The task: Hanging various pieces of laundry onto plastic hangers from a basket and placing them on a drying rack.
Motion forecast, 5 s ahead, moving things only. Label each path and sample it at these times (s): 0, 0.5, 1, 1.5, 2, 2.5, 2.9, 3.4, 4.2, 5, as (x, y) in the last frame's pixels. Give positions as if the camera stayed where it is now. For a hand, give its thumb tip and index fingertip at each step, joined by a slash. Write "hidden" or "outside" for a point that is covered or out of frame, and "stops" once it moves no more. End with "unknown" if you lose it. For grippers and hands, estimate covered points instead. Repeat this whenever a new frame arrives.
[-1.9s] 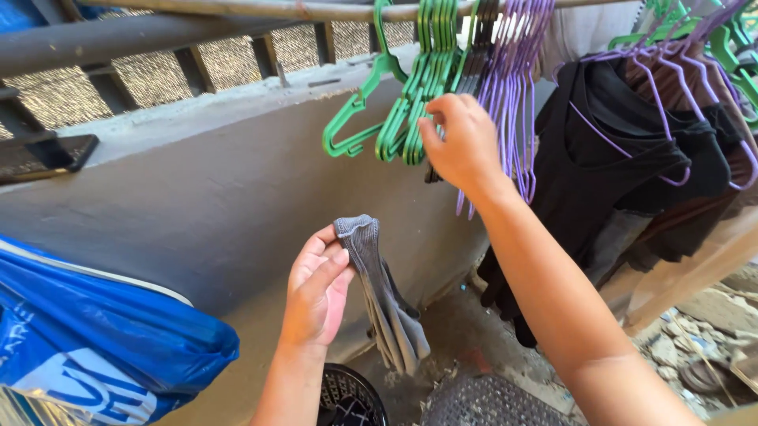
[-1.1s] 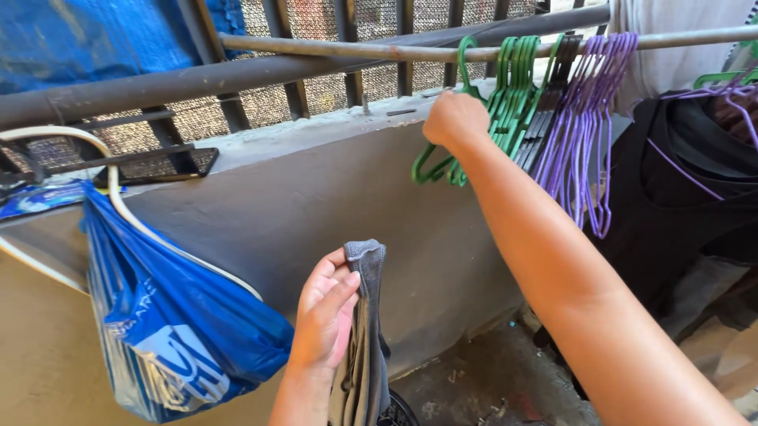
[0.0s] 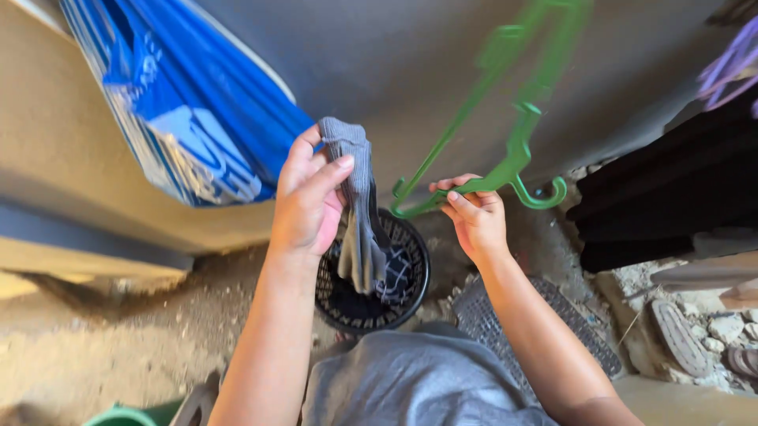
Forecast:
green plastic hanger: (497, 124) (380, 269) (377, 225) (388, 217) (374, 209) (369, 224) (361, 229) (378, 236) (365, 227) (405, 198)
gray tank top: (358, 207) (308, 228) (325, 232) (334, 244) (355, 235) (357, 256) (349, 259) (382, 257) (371, 251) (393, 241)
left hand: (344, 160)/(335, 122) (244, 186)/(263, 155) (250, 211)/(263, 199) (262, 209)/(271, 201) (323, 219)/(329, 195) (326, 223)/(333, 220) (300, 227)/(283, 221) (371, 242)/(363, 235) (350, 230)/(344, 225) (390, 187)/(383, 183)
right hand: (450, 196)/(457, 183) (379, 226)/(375, 221) (426, 212)/(415, 205) (440, 224)/(436, 216) (423, 230)/(423, 223) (420, 239)/(416, 231) (418, 240)/(418, 236) (410, 242)/(404, 213) (422, 225)/(420, 205) (502, 222)/(498, 205)

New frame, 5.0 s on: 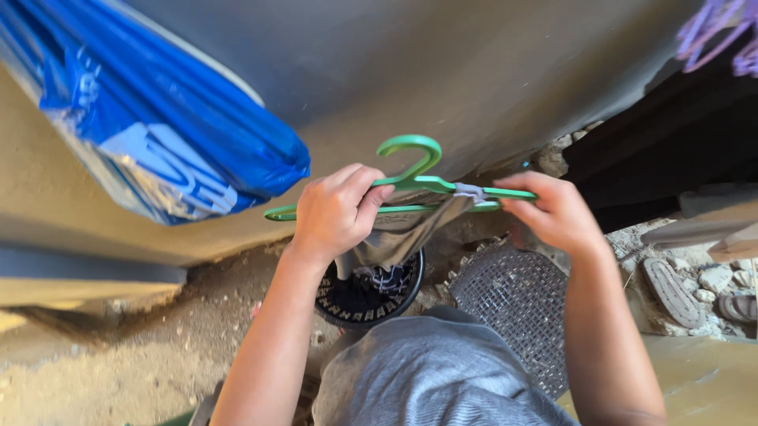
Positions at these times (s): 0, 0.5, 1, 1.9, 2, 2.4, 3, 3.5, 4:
green plastic hanger: (405, 193) (592, 201) outside outside outside outside hidden hidden hidden
gray tank top: (397, 239) (523, 254) (704, 290) outside outside (640, 138) stops
left hand: (391, 186)/(382, 183) (574, 173)/(563, 171) outside (651, 171)/(650, 155) (638, 166)/(635, 153) (574, 169)/(570, 159) (364, 269)/(361, 265) (351, 297)/(348, 293) (349, 298)/(345, 296)
right hand: (506, 204)/(499, 186) (745, 307)/(732, 262) outside outside outside outside (448, 256)/(445, 254) (396, 293)/(397, 288) (384, 290)/(381, 282)

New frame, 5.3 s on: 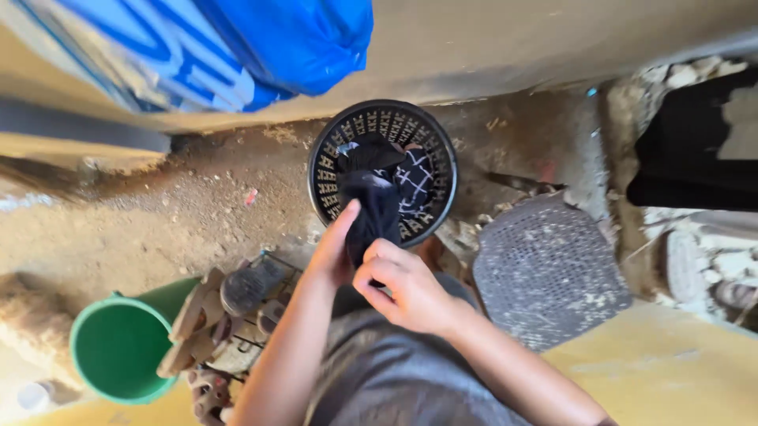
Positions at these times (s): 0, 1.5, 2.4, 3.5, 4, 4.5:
black garment: (372, 219) (420, 227) (376, 227) (396, 246) (407, 238) (411, 251)
left hand: (354, 208)/(374, 207) (434, 234)/(438, 232) (271, 224)/(288, 219) (381, 313)/(335, 237) (365, 240)/(364, 226) (392, 264)/(379, 231)
right hand: (360, 289)/(361, 282) (433, 254)/(424, 241) (488, 225)/(482, 218) (441, 236)/(426, 226) (467, 230)/(460, 221) (451, 246)/(449, 238)

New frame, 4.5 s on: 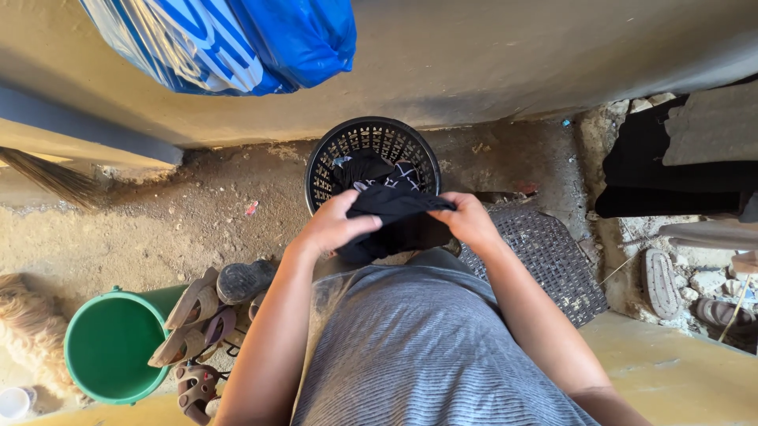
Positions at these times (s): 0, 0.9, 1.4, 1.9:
black garment: (394, 221) (392, 192) (390, 199) (380, 201)
left hand: (376, 219)/(368, 198) (402, 199)/(410, 187) (373, 188)/(390, 173) (353, 206)/(326, 207)
right hand: (429, 217)/(427, 212) (418, 213)/(411, 209) (403, 209)/(395, 204) (440, 190)/(424, 189)

